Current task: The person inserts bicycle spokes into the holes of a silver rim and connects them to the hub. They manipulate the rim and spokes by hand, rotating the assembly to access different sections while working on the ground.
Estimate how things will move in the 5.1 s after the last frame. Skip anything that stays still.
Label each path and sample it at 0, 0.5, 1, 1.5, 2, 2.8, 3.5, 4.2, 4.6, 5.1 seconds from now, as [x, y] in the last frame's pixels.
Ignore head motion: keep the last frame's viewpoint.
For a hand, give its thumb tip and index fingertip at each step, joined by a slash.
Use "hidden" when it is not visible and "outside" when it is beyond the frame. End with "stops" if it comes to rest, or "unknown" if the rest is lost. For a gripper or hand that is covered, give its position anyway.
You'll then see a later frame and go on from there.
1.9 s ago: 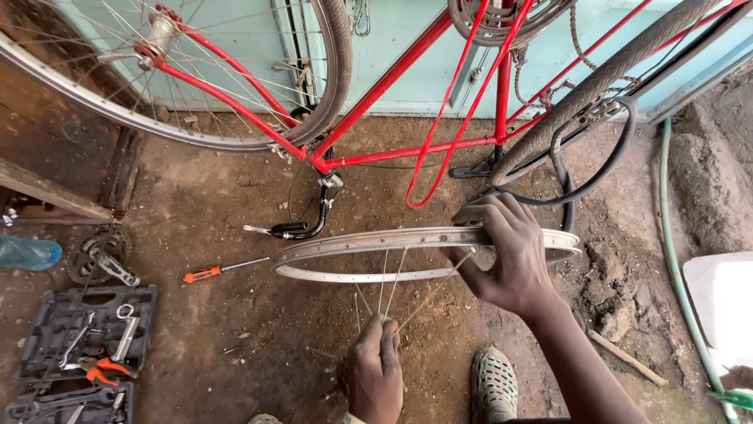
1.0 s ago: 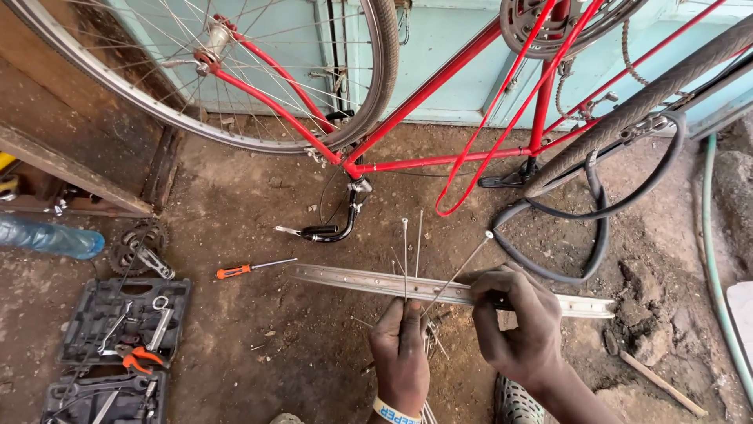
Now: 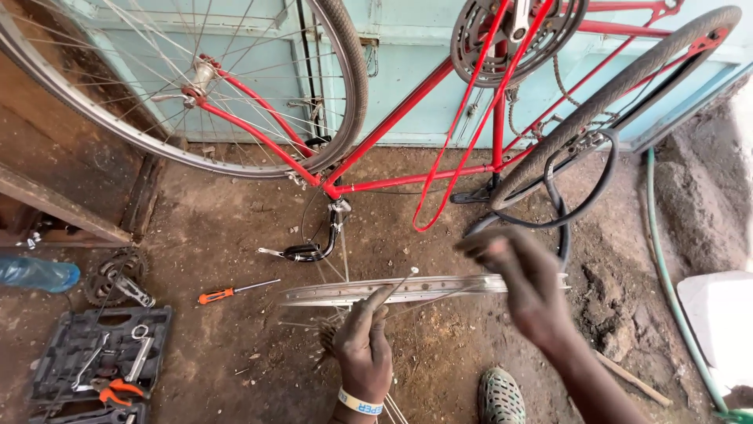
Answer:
silver bicycle rim: [424, 290] [399, 296] [390, 299] [390, 300] [389, 300] [389, 299] [391, 301] [429, 272] [452, 266] [447, 272]
wheel hub with sprockets and loose spokes: [351, 339] [348, 345] [341, 347] [344, 347] [342, 346] [344, 347] [345, 347] [352, 352] [374, 355] [382, 350]
left hand: [379, 311]/[384, 289] [386, 311]/[393, 284] [378, 314]/[385, 282] [379, 319]/[389, 282] [380, 316]/[390, 283] [386, 313]/[391, 282] [383, 319]/[393, 286] [382, 329]/[392, 305] [399, 313]/[412, 310] [408, 307]/[422, 306]
right hand: [491, 243]/[462, 246] [401, 266]/[441, 275] [397, 266]/[426, 273] [411, 273]/[395, 262] [413, 275]/[387, 266] [417, 266]/[408, 267] [438, 242]/[423, 245] [481, 222]/[485, 234] [496, 223]/[500, 236] [496, 235]/[500, 247]

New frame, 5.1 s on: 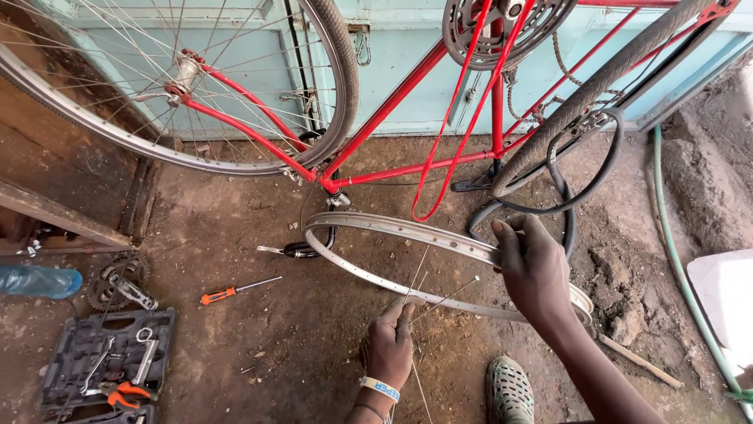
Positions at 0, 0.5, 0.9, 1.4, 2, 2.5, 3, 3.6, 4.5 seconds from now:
silver bicycle rim: [447, 267] [446, 269] [443, 269] [422, 282] [390, 291] [385, 325] [368, 332] stops
wheel hub with sprockets and loose spokes: [384, 349] [385, 352] [386, 352] [386, 349] [379, 348] [376, 338] [381, 334] [375, 332] [375, 331]
left hand: [408, 304]/[424, 301] [412, 306]/[428, 303] [414, 306]/[428, 304] [411, 309]/[427, 311] [399, 315]/[416, 309] [401, 318]/[415, 315] [411, 319]/[421, 313] [412, 322]/[417, 304] [409, 321]/[416, 301]
right hand: [497, 227]/[501, 239] [500, 225]/[504, 237] [494, 228]/[498, 239] [494, 232]/[496, 246] [481, 237]/[485, 252] [465, 247]/[467, 247] [459, 274]/[449, 260] [463, 280]/[444, 270] [468, 282]/[451, 271]

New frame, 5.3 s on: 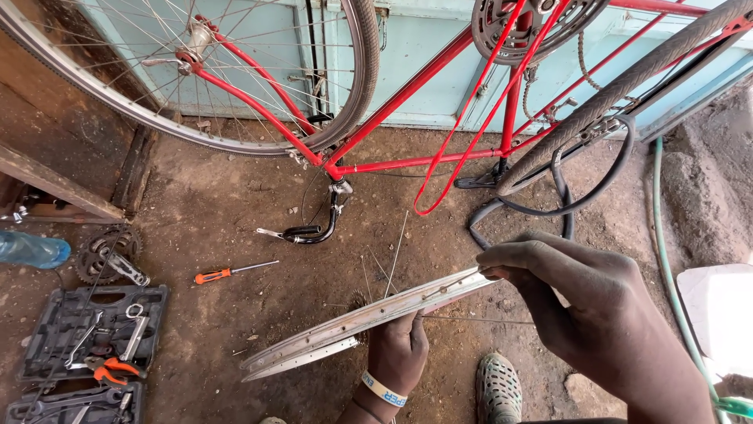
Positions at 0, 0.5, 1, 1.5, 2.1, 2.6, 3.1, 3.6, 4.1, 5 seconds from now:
wheel hub with sprockets and loose spokes: [381, 320] [381, 319] [384, 323] [382, 323] [381, 322] [381, 322] [382, 323] [381, 327] [384, 329] [395, 349]
left hand: [420, 314]/[426, 298] [421, 316]/[427, 296] [424, 314]/[431, 299] [419, 315]/[426, 300] [419, 312]/[427, 305] [418, 309]/[425, 302] [420, 314]/[427, 299] [419, 314]/[427, 302] [421, 312]/[428, 321] [433, 309]/[429, 365]
right hand: [504, 271]/[484, 265] [490, 275]/[533, 301] [491, 296]/[507, 270] [488, 266]/[539, 298] [483, 275]/[500, 280] [484, 269]/[505, 286] [485, 273]/[494, 278] [480, 277]/[485, 278] [499, 282]/[504, 259] [466, 303]/[463, 263]

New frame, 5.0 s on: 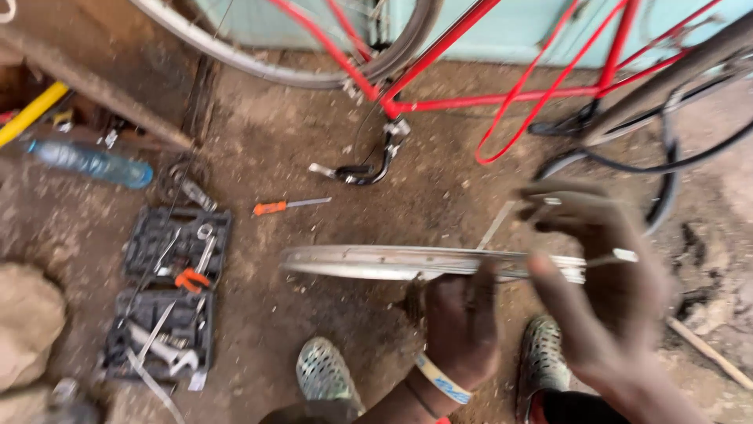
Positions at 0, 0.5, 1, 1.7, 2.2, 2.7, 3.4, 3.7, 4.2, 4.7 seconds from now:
silver bicycle rim: [441, 265] [443, 262] [423, 260] [456, 257] [436, 256] [427, 256] [418, 255] stops
wheel hub with sprockets and loose spokes: [441, 302] [432, 296] [419, 291] [428, 283] [407, 274] [400, 277] [395, 273] stops
left hand: [492, 264]/[479, 323] [513, 274]/[512, 293] [504, 269]/[502, 286] [480, 256]/[489, 253] [456, 253]/[458, 247] [448, 257]/[445, 272] [443, 255]/[426, 289] [444, 255]/[424, 291] [443, 253]/[425, 285] [443, 250]/[416, 286]

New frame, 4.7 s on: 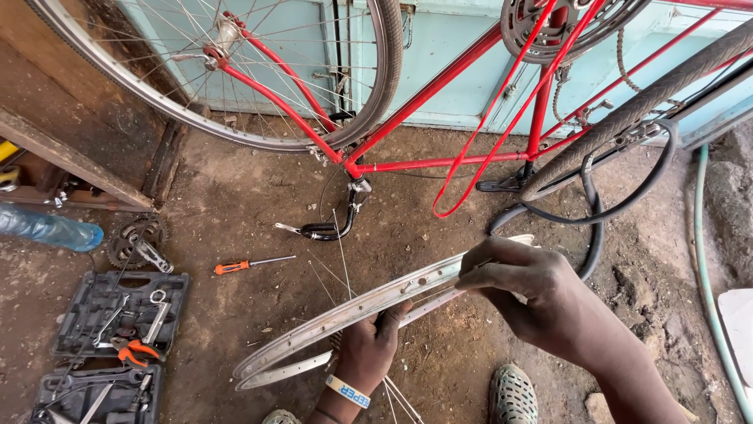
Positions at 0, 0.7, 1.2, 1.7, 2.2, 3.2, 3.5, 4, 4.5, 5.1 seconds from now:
silver bicycle rim: [384, 312] [384, 312] [384, 312] [388, 311] [397, 299] [400, 296] [399, 297] [394, 299] [391, 305] [391, 307]
wheel hub with sprockets and loose spokes: [359, 331] [359, 331] [360, 330] [366, 331] [354, 325] [356, 318] [355, 319] [356, 317] [357, 315] [369, 315]
left hand: [408, 307]/[384, 345] [406, 307]/[382, 349] [408, 307]/[391, 338] [411, 309]/[416, 321] [411, 294]/[394, 327] [404, 289]/[405, 310] [403, 290]/[403, 311] [404, 290]/[403, 311] [403, 302]/[401, 315] [400, 317]/[408, 307]
right hand: [470, 287]/[452, 288] [472, 282]/[453, 283] [469, 278]/[465, 276] [458, 258]/[457, 263] [473, 245]/[472, 251] [475, 244]/[474, 250] [474, 245]/[474, 251] [491, 239]/[491, 247] [498, 252]/[497, 261] [499, 252]/[502, 260]

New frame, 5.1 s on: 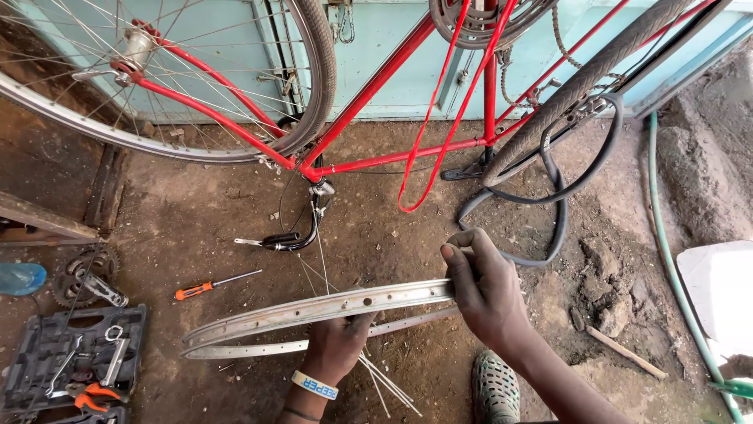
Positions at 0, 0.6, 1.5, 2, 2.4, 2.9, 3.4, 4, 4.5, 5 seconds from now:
silver bicycle rim: [349, 319] [350, 316] [348, 316] [347, 317] [344, 320] [345, 326] [340, 328] [334, 333] stops
wheel hub with sprockets and loose spokes: [334, 326] [318, 329] [321, 325] [324, 325] [332, 326] [348, 331] [344, 333] [341, 334] [338, 336] [333, 334]
left hand: [367, 324]/[374, 313] [367, 314]/[367, 331] [372, 311]/[367, 338] [372, 316]/[362, 348] [370, 321]/[376, 310] [395, 318]/[400, 329] [392, 318]/[392, 343] [389, 318]/[393, 327] [389, 320]/[392, 337] [385, 316]/[385, 336]
right hand: [446, 253]/[450, 261] [445, 249]/[451, 257] [450, 247]/[453, 255] [447, 248]/[450, 256] [444, 252]/[449, 260] [450, 276]/[441, 265] [449, 298]/[432, 296] [430, 298]/[456, 314] [431, 302]/[439, 295] [420, 300]/[445, 303]

